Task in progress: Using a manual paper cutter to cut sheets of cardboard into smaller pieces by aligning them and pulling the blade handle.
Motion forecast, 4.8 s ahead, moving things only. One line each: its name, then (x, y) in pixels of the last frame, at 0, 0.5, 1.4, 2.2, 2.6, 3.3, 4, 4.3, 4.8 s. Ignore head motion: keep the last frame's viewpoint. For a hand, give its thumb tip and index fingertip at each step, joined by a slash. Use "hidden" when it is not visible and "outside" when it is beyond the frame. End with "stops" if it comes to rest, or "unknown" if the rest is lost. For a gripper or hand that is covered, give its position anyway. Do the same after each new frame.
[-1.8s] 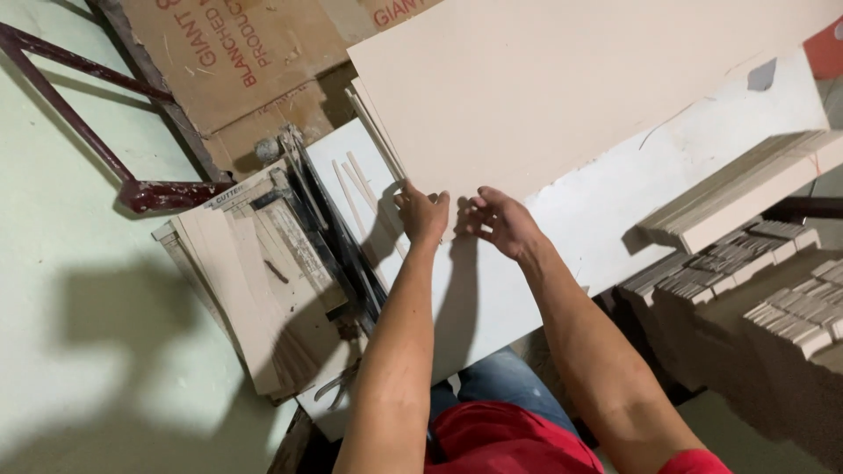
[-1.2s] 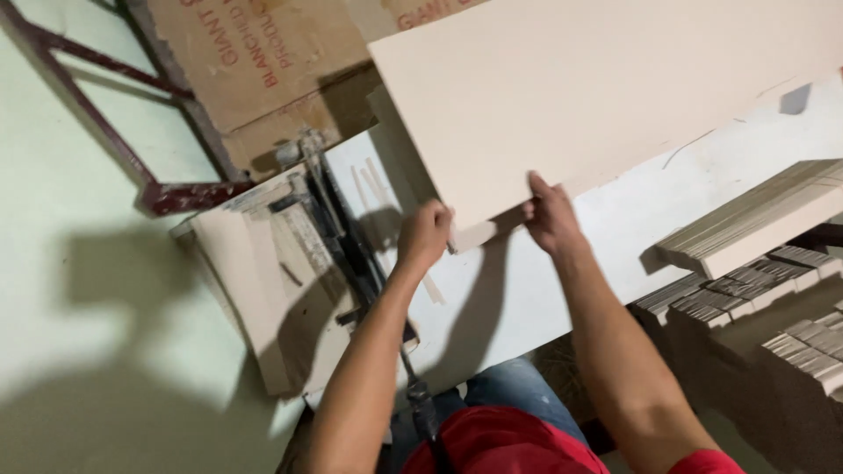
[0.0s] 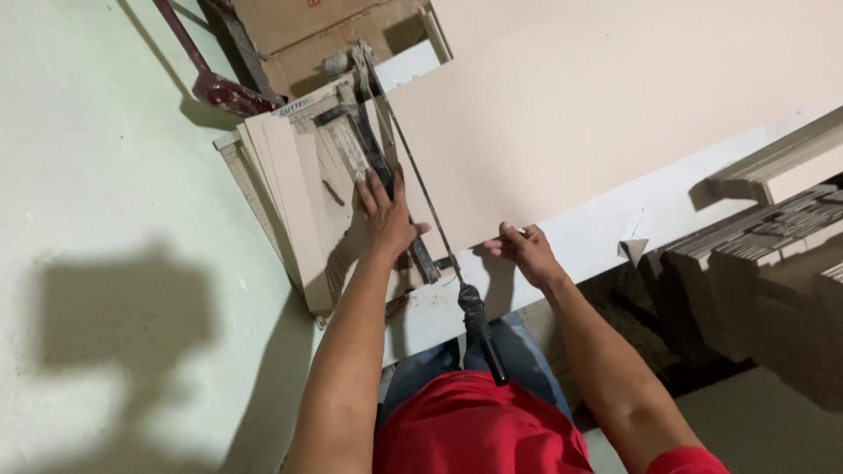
large beige cardboard sheet: (613, 112) (618, 107) (626, 109) (624, 113) (618, 92) (615, 98) (623, 97) stops
left hand: (427, 225)/(397, 173) (424, 230)/(397, 178) (413, 253)/(413, 252) (333, 211)/(265, 178) (324, 205)/(264, 184) (414, 205)/(390, 157) (428, 225)/(396, 159) (428, 221)/(395, 159) (428, 244)/(420, 248)
right hand: (503, 225)/(505, 233) (457, 330)/(472, 269) (492, 287)/(483, 273) (566, 214)/(565, 224) (532, 208)/(533, 214) (530, 205)/(527, 217) (468, 308)/(470, 267) (472, 310)/(472, 265) (512, 242)/(521, 247)

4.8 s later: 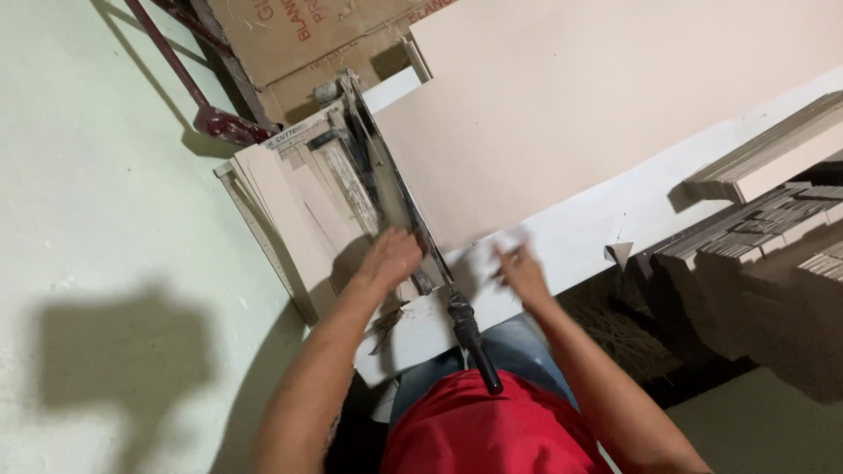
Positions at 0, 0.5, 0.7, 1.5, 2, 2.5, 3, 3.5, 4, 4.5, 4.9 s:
large beige cardboard sheet: (599, 105) (585, 123) (578, 113) (589, 111) (589, 111) (589, 111) (589, 123) (586, 116) (600, 110) stops
narrow cardboard strip: (393, 204) (339, 221) (325, 220) (324, 218) (324, 218) hidden hidden hidden hidden hidden hidden
narrow cardboard strip: hidden hidden hidden (398, 194) (393, 211) (329, 218) stops
left hand: (418, 260)/(411, 265) (369, 279)/(375, 271) (366, 253)/(366, 238) (415, 242)/(385, 186) (432, 267)/(427, 275) (371, 268)/(369, 258) (399, 244)/(384, 214) (417, 251)/(386, 196) (417, 250)/(391, 194) (417, 249)/(391, 195) (431, 264)/(428, 257)
right hand: (496, 253)/(506, 258) (528, 234)/(536, 239) (509, 224)/(511, 232) (467, 318)/(459, 275) (460, 272)/(457, 276) (500, 228)/(507, 233) (498, 239)/(500, 250) (447, 297)/(457, 266) (457, 314)/(459, 280) (459, 313)/(460, 281) (495, 243)/(506, 250)

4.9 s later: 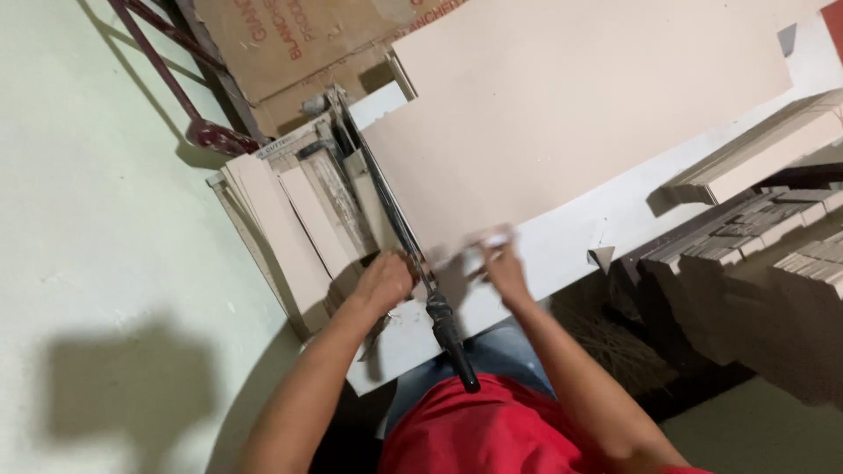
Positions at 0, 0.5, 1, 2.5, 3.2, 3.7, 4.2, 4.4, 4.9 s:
large beige cardboard sheet: (573, 116) (568, 133) (549, 128) (568, 125) (539, 128) (550, 122) (550, 122) (550, 122) (559, 142)
narrow cardboard strip: (377, 217) (317, 216) (316, 224) hidden hidden hidden hidden hidden hidden
narrow cardboard strip: hidden hidden hidden hidden hidden (388, 205) (382, 211) (360, 211) (318, 216)
left hand: (416, 267)/(413, 261) (378, 255)/(369, 235) (407, 258)/(374, 206) (397, 280)/(394, 283) (405, 250)/(374, 201) (405, 252)/(375, 201) (408, 259)/(399, 266) (389, 275)/(387, 271) (348, 269)/(363, 242)
right hand: (477, 245)/(489, 252) (496, 239)/(503, 249) (462, 270)/(466, 267) (509, 217)/(528, 228) (477, 230)/(480, 247) (455, 326)/(449, 283) (457, 279)/(458, 265) (500, 233)/(511, 237) (514, 236)/(518, 244)

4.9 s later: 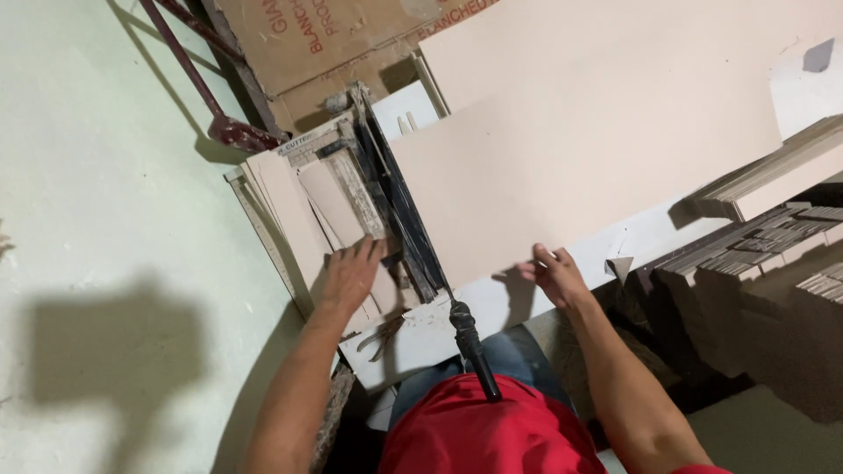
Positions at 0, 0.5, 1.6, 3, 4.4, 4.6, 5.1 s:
large beige cardboard sheet: (586, 151) (562, 140) (568, 139) (568, 139) (537, 147) (539, 145) (548, 143)
narrow cardboard strip: hidden hidden (360, 221) (343, 210) hidden hidden hidden
narrow cardboard strip: hidden hidden hidden (411, 205) (335, 216) stops
left hand: (366, 272)/(381, 245) (425, 250)/(392, 205) (414, 278)/(415, 277) (423, 252)/(398, 202) (421, 250)/(390, 203) (422, 251)/(391, 193) (420, 249)/(392, 195)
right hand: (534, 245)/(537, 252) (503, 238)/(502, 250) (521, 223)/(546, 230) (469, 330)/(467, 285) (480, 253)/(485, 265) (437, 342)/(456, 284) (464, 318)/(464, 285)

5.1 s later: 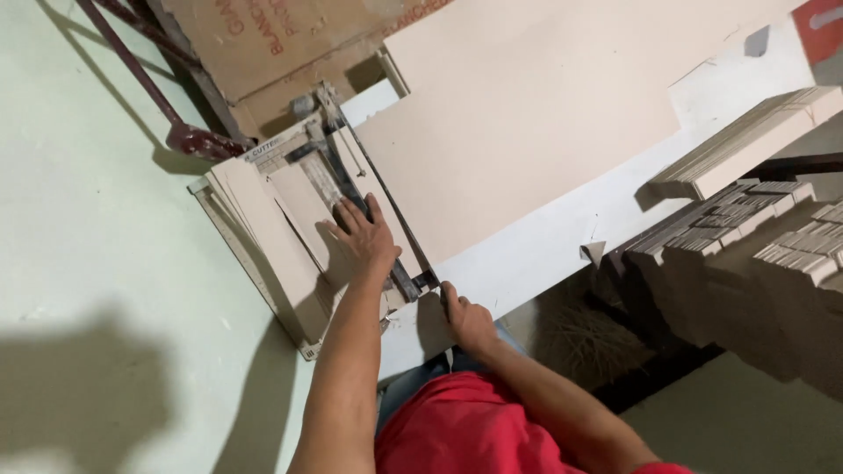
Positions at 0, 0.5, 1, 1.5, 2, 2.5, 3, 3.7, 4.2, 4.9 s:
large beige cardboard sheet: (520, 138) (520, 138) (529, 140) (500, 145) (507, 148) (515, 132) (515, 132) (515, 155) (494, 146) (506, 138)
narrow cardboard strip: (386, 207) (380, 194) (320, 224) (309, 214) (309, 214) (309, 214) (309, 214) hidden hidden hidden
narrow cardboard strip: hidden hidden hidden hidden hidden (384, 198) (380, 193) (318, 226) (312, 218) (312, 218)
left hand: (402, 246)/(369, 194) (405, 242)/(400, 216) (364, 278)/(378, 259) (392, 246)/(376, 210) (402, 254)/(372, 198) (401, 252)/(370, 200) (408, 246)/(390, 210) (377, 279)/(374, 264) (404, 255)/(371, 213) (419, 244)/(412, 225)
right hand: (450, 312)/(448, 280) (430, 326)/(444, 286) (523, 215)/(525, 223) (492, 226)/(489, 227) (431, 351)/(446, 284) (453, 319)/(450, 279) (440, 338)/(453, 285) (504, 242)/(505, 245) (465, 261)/(464, 256) (439, 330)/(451, 281)

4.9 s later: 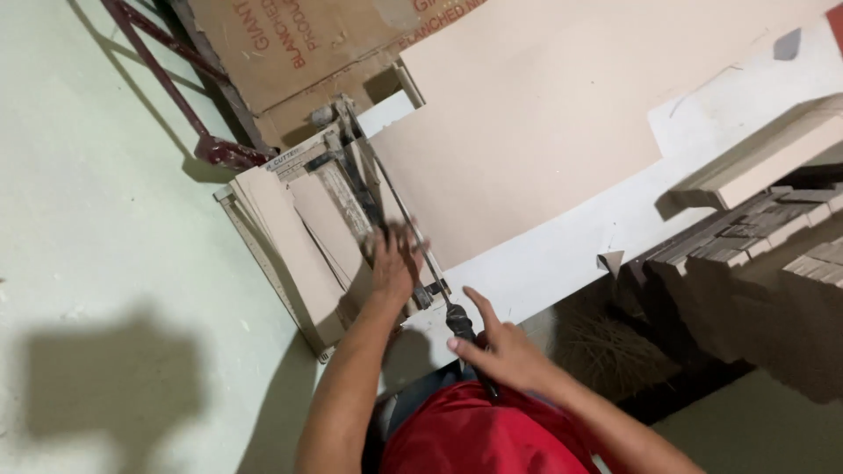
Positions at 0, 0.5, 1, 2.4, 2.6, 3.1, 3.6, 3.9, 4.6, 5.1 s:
large beige cardboard sheet: (518, 155) (530, 159) hidden (505, 171) (500, 170) (501, 168) (506, 160) (512, 165) (488, 168) (499, 157)
narrow cardboard strip: (394, 211) (339, 241) (329, 241) (325, 230) (325, 230) (325, 230) (325, 230) hidden hidden hidden
narrow cardboard strip: hidden hidden hidden hidden hidden hidden (395, 214) (341, 241) (329, 233) (329, 233)
left hand: (432, 259)/(425, 240) (378, 293)/(390, 277) (366, 290)/(375, 258) (406, 265)/(384, 231) (416, 260)/(387, 220) (417, 264)/(383, 211) (425, 257)/(417, 254) (390, 289)/(394, 286) (419, 266)/(382, 222) (421, 265)/(397, 213)
right hand: (449, 345)/(462, 296) (555, 221)/(564, 218) unknown

